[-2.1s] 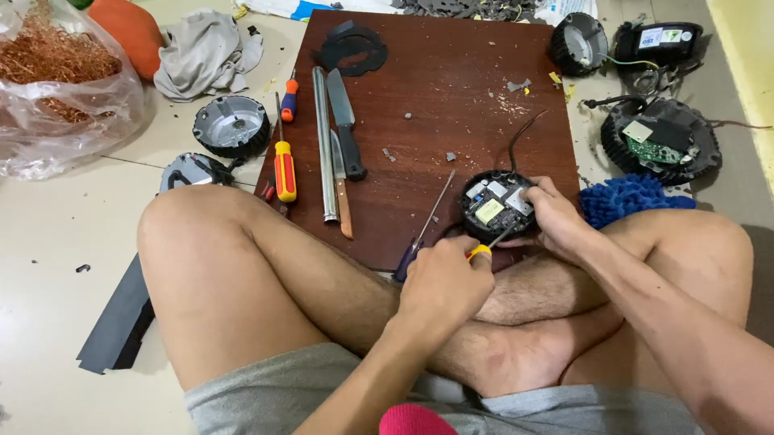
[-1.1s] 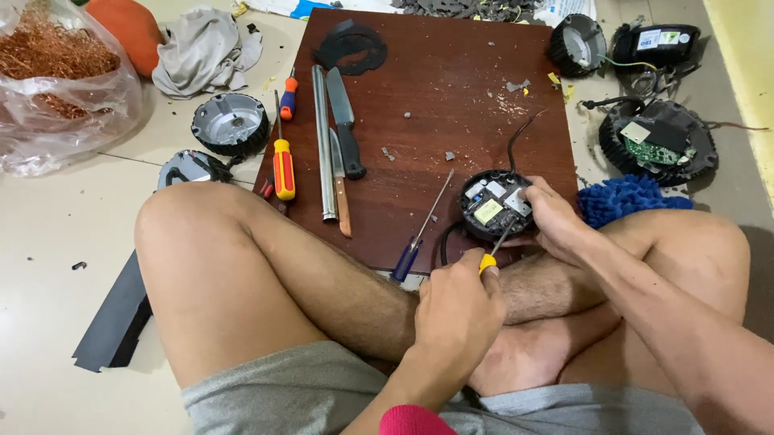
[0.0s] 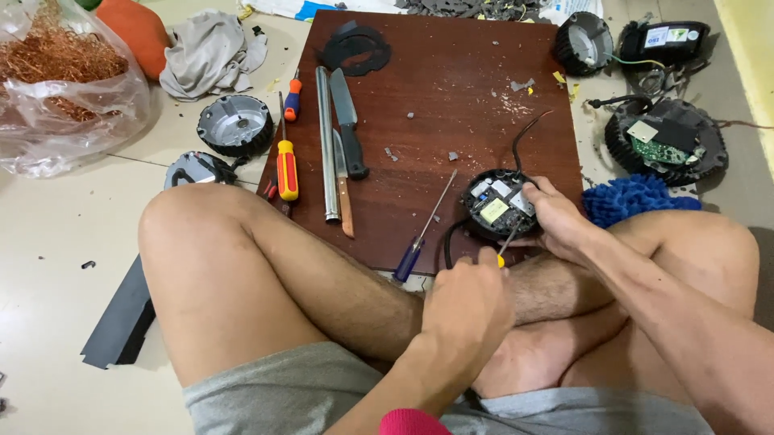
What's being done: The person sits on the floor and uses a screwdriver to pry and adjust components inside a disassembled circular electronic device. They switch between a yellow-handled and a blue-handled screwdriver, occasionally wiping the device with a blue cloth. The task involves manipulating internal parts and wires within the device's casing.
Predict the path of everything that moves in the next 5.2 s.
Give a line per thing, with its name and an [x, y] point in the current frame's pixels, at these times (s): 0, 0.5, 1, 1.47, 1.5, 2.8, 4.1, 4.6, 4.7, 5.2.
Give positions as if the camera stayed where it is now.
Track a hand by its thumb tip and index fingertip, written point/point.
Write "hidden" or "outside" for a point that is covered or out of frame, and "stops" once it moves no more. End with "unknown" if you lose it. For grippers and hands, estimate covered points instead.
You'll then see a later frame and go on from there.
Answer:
yellow and red screwdriver: [499, 257] [484, 256] [500, 264] [486, 254] [485, 255] [485, 248] [499, 254] [507, 254] [505, 257] [485, 236]
left hand: [503, 277]/[489, 274] [486, 266]/[470, 263] [488, 253]/[502, 271] [480, 267]/[478, 261] [487, 264]/[484, 270] [481, 266]/[477, 245] [494, 241]/[487, 260] [494, 248]/[504, 260] [492, 254]/[505, 266] [483, 252]/[474, 243]
right hand: [525, 181]/[520, 174] [529, 179]/[526, 172] [528, 184]/[524, 176] [526, 178]/[526, 173] [527, 178]/[527, 173] [530, 176]/[532, 173] [531, 175]/[531, 171] [533, 180]/[535, 179] [531, 177]/[531, 176] [525, 167]/[536, 166]

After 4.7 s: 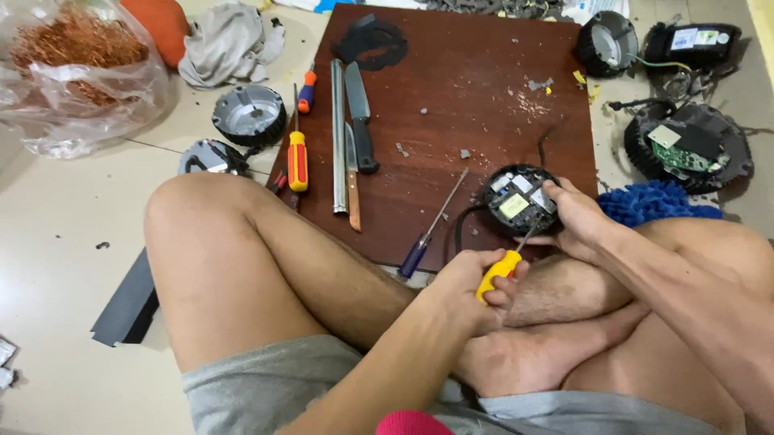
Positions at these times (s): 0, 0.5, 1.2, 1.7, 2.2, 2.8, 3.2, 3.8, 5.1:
yellow and red screwdriver: [514, 256] [494, 235] [482, 231] [482, 228] [485, 234] [505, 252] [487, 238] [492, 230] [497, 227]
left hand: [502, 253]/[514, 265] [492, 251]/[483, 241] [479, 239]/[478, 229] [479, 237]/[479, 227] [487, 239]/[482, 235] [495, 239]/[494, 255] [485, 247]/[468, 248] [481, 242]/[478, 229] [488, 240]/[477, 232]

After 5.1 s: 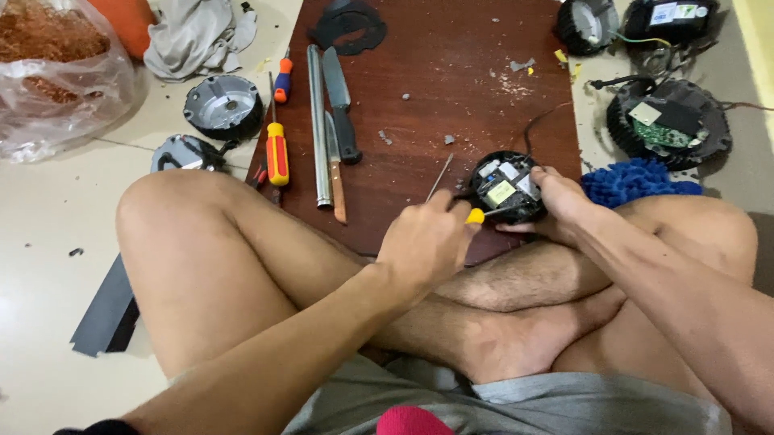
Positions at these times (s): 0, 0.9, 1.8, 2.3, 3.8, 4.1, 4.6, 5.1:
yellow and red screwdriver: [476, 215] [482, 231] [477, 234] [480, 233] [472, 221] [485, 233] [472, 229] [472, 227]
left hand: [468, 229]/[457, 221] [488, 259]/[471, 253] [474, 223]/[471, 237] [476, 223]/[471, 236] [471, 228]/[457, 230] [499, 259]/[477, 243] [487, 244]/[457, 250] [476, 248]/[453, 223]

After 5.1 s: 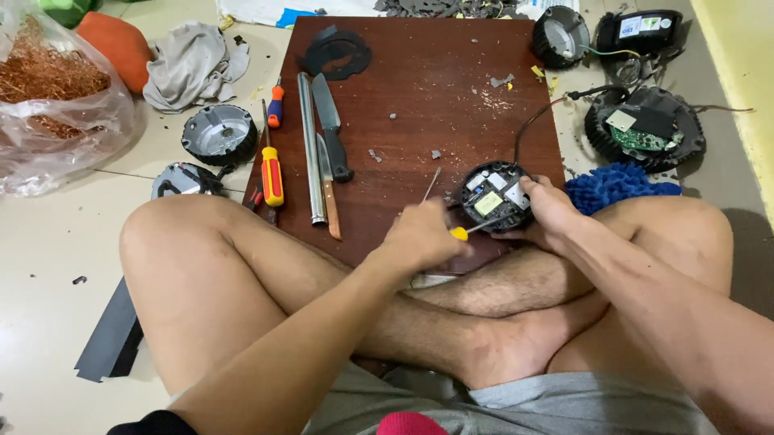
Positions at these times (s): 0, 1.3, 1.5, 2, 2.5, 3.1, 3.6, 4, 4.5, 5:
yellow and red screwdriver: [461, 233] [467, 222] [409, 212] [392, 196] [392, 196] [392, 196] [389, 201] [448, 209] [443, 224] [446, 224]
left hand: [465, 253]/[443, 230] [469, 223]/[447, 236] [417, 217]/[403, 218] [481, 211]/[485, 211] [486, 205]/[484, 204] [459, 193]/[452, 188] [382, 226]/[371, 209] [439, 220]/[433, 213] [436, 225]/[431, 228] [445, 225]/[438, 228]
right hand: [517, 173]/[522, 175] [527, 173]/[532, 175] [526, 173]/[532, 179] [514, 178]/[522, 186] [516, 175]/[519, 186] [519, 174]/[525, 180] [519, 170]/[516, 168] [513, 169]/[512, 169] [512, 174]/[510, 170] [511, 177]/[507, 174]

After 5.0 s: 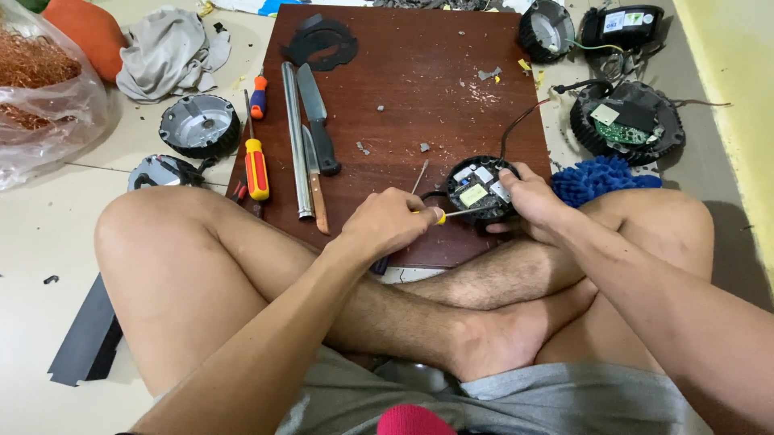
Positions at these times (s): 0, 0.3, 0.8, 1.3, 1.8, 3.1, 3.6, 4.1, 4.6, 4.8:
yellow and red screwdriver: [440, 216] [440, 216] [442, 216] [447, 229] [443, 224] [462, 222] [456, 230] [464, 232] [462, 239] [462, 228]
left hand: [439, 217]/[431, 221] [438, 216]/[430, 222] [442, 216]/[434, 223] [444, 233]/[434, 248] [438, 225]/[430, 227] [463, 228]/[451, 222] [456, 237]/[446, 227] [466, 240]/[453, 231] [465, 249]/[448, 239] [461, 237]/[442, 230]
right hand: [503, 170]/[499, 167] [506, 168]/[501, 167] [502, 168]/[499, 167] [503, 170]/[499, 169] [501, 171]/[498, 168] [495, 169]/[495, 165] [483, 174]/[489, 164] [490, 173]/[494, 165] [486, 171]/[490, 162] [478, 175]/[489, 171]

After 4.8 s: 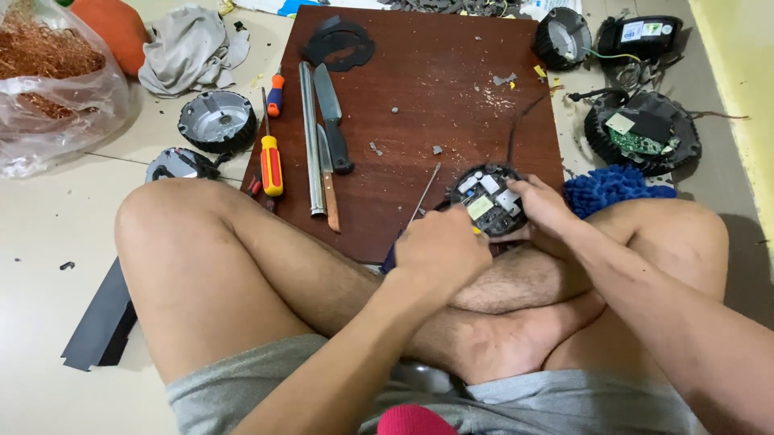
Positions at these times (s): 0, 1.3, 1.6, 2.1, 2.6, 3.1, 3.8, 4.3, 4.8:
round black device with circuit board and wires: [487, 201] [481, 160] [442, 220] [458, 240] [457, 244] [459, 245] [455, 245] [454, 245] [458, 239]
yellow and red screwdriver: [475, 231] [398, 201] stops
left hand: [476, 240]/[455, 232] [477, 192]/[466, 133] [445, 215]/[421, 197] [450, 237]/[423, 225] [446, 247]/[420, 222] [446, 248]/[424, 224] [446, 250]/[423, 226] [446, 251]/[423, 227] [462, 252]/[450, 238]
right hand: [493, 178]/[504, 175] [491, 194]/[482, 197] [510, 190]/[505, 190] [500, 197]/[502, 200] [504, 207]/[506, 206] [490, 208]/[494, 208] [486, 219]/[489, 208] [487, 215]/[492, 210] [466, 240]/[466, 234]

